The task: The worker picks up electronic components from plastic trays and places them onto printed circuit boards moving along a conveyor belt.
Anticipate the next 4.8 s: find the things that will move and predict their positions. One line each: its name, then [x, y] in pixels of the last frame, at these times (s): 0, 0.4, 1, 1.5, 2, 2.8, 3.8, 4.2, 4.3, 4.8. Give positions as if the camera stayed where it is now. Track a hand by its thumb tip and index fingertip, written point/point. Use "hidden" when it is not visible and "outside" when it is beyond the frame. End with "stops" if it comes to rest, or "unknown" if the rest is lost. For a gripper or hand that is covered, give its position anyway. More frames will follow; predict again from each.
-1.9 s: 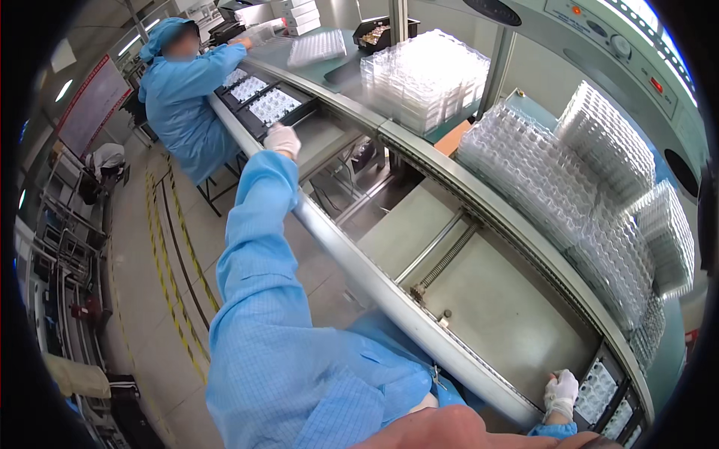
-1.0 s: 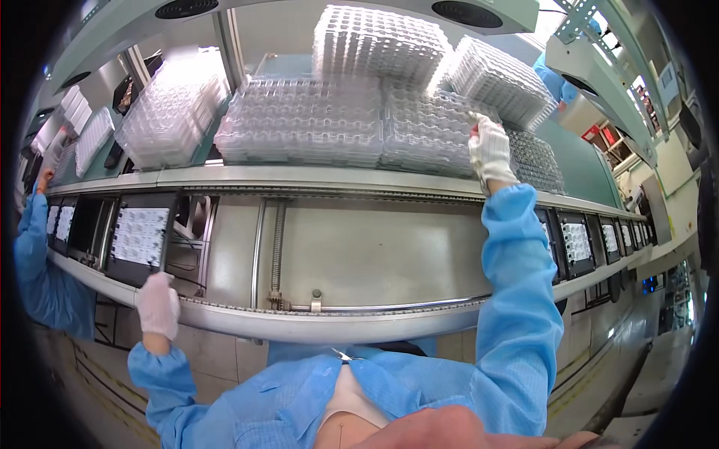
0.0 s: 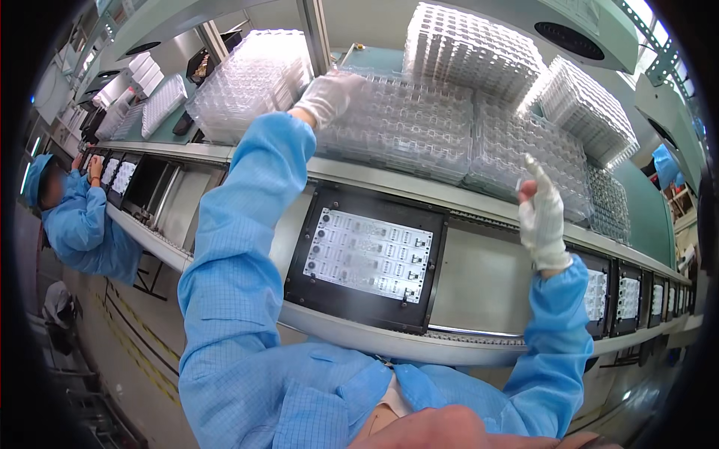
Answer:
small silver electronic component: [519, 185] [475, 227] [454, 232] [454, 233] [457, 236] [440, 236] [474, 237] stops
left hand: [346, 94]/[363, 82] [357, 84]/[376, 78] [340, 218]/[359, 209] [345, 214]/[364, 208] [360, 221]/[373, 216] [383, 228]/[393, 222] [380, 210]/[400, 203] [428, 255]/[449, 254] [431, 261]/[453, 260] [440, 263]/[457, 262]
right hand: [529, 197]/[529, 160] [484, 243]/[488, 201] [464, 240]/[475, 207] [460, 244]/[468, 213] [471, 244]/[477, 211] [464, 244]/[441, 220] [545, 193]/[544, 170] [493, 238]/[484, 211] [491, 247]/[483, 220] [484, 263]/[494, 237]

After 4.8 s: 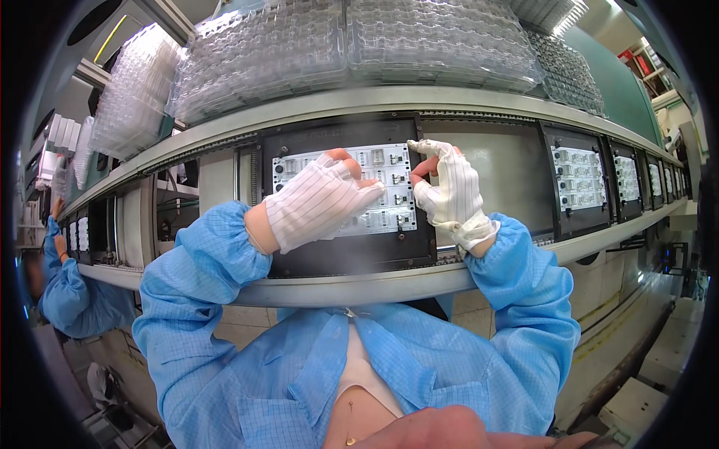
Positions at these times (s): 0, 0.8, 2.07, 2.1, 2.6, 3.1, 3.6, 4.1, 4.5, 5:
small silver electronic component: hidden hidden hidden hidden [488, 5] [409, 159] [415, 158] [426, 154] [386, 171] [357, 174]
left hand: [354, 196]/[374, 189] [319, 130]/[353, 112] [244, 40]/[264, 20] [244, 49]/[264, 27] [279, 175]/[291, 152] [311, 194]/[324, 174] [321, 185]/[336, 171] [331, 180]/[351, 166] [324, 185]/[334, 170] [327, 185]/[336, 173]
right hand: [418, 179]/[417, 144] [512, 40]/[510, 16] [491, 21]/[485, 1] [490, 21]/[484, 3] [489, 12]/outside [430, 163]/[425, 124] [429, 160]/[427, 128] [436, 168]/[430, 126] [427, 178]/[403, 146] [422, 178]/[393, 157]

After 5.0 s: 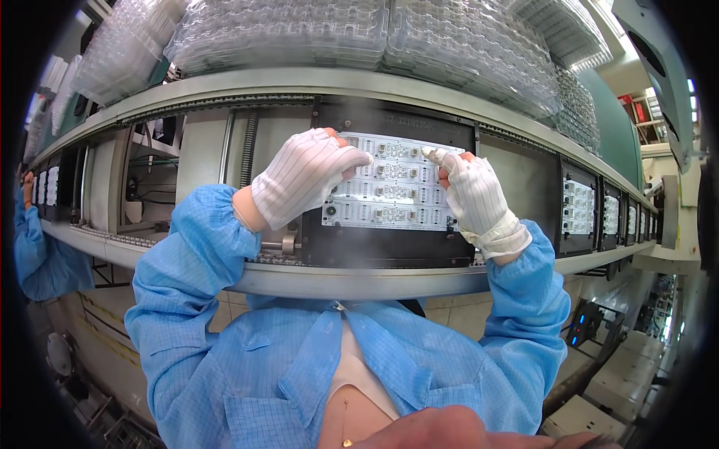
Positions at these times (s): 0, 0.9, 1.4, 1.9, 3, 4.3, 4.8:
small silver electronic component: hidden hidden hidden hidden [501, 100] [431, 194] [426, 194]
small silver electronic component: hidden hidden hidden outside hidden [336, 193] [336, 193]
left hand: [348, 172]/[363, 161] [347, 180]/[366, 166] outside outside [314, 202]/[342, 181] [314, 170]/[333, 153] [307, 183]/[332, 169]
right hand: [452, 181]/[431, 154] [449, 188]/[420, 158] [503, 184]/[505, 148] [533, 98]/[525, 63] [505, 112]/[501, 76] [443, 200]/[417, 166] [443, 202]/[415, 162]

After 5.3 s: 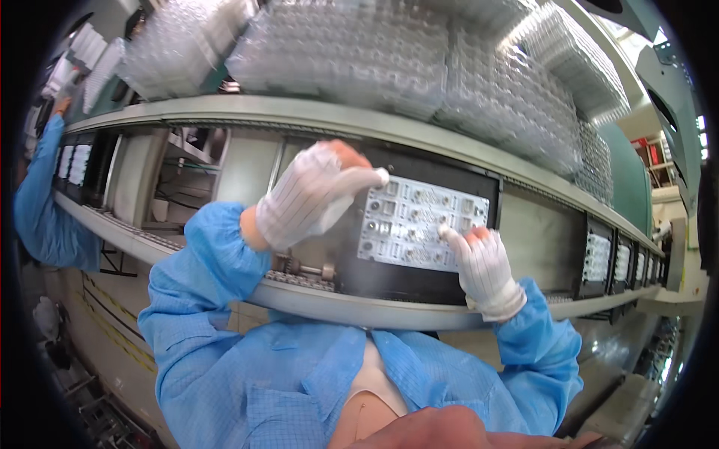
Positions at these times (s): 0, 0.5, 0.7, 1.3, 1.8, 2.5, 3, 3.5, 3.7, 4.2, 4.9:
small silver electronic component: hidden hidden hidden hidden [520, 191] [509, 199] [494, 200] [467, 250] [453, 259] [448, 256] hidden
small silver electronic component: hidden hidden hidden [408, 228] hidden hidden hidden hidden hidden [379, 249] [379, 249]
left hand: [348, 182]/[378, 172] [361, 9]/[374, 7] outside [397, 227]/[426, 209] [387, 247]/[424, 234] [385, 246]/[418, 230] [361, 244]/[388, 241] [369, 243]/[380, 238] [365, 248]/[380, 238] [363, 218]/[375, 204] [364, 212]/[386, 201]
right hand: [463, 253]/[446, 226] [510, 216]/[495, 195] [560, 132]/[554, 107] [559, 85]/[558, 66] [520, 191]/[521, 169] [502, 199]/[510, 184] [488, 203]/[496, 186] [468, 255]/[478, 215] [463, 261]/[459, 226] [463, 264]/[444, 235] [453, 272]/[442, 251]

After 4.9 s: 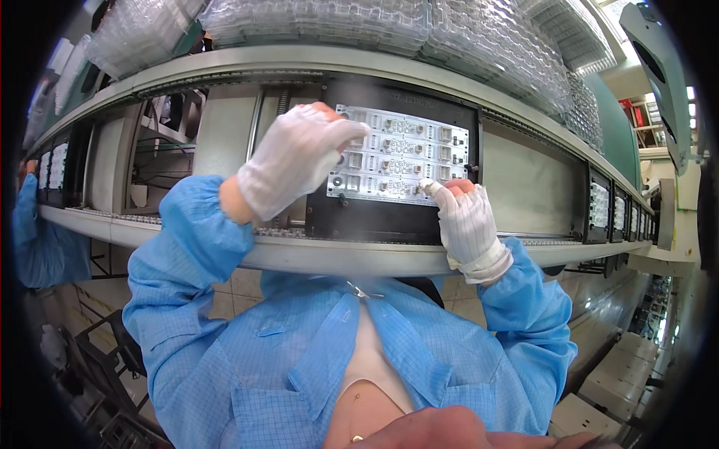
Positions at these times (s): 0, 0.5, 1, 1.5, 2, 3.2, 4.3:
left hand: [337, 142]/[360, 125] [362, 138]/[388, 122] [357, 133]/[390, 127] [340, 147]/[363, 116] [340, 142]/[357, 119] [377, 173]/[401, 162] [341, 135]/[365, 112]
right hand: [444, 204]/[429, 180] [450, 151]/[434, 126] [450, 167]/[434, 140] [472, 178]/[456, 149] [459, 189]/[442, 162] [469, 95]/[452, 62] [470, 134]/[449, 103]

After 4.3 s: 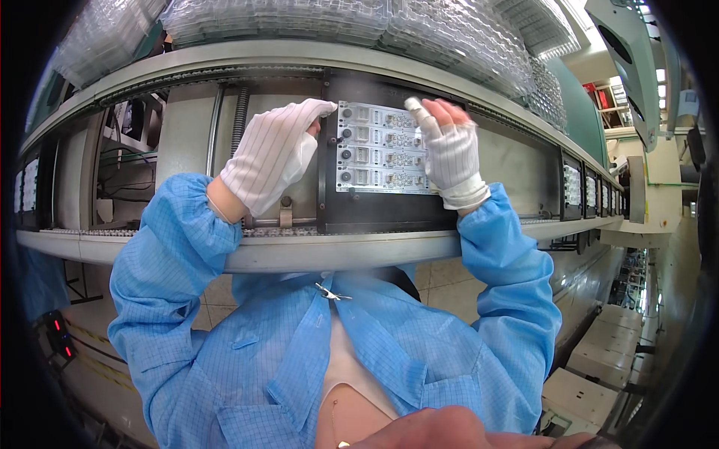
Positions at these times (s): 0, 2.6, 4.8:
left hand: [303, 132]/[328, 105] [284, 130]/[309, 117] [275, 225]/[298, 202]
right hand: [440, 123]/[417, 91] outside [577, 443]/[573, 448]

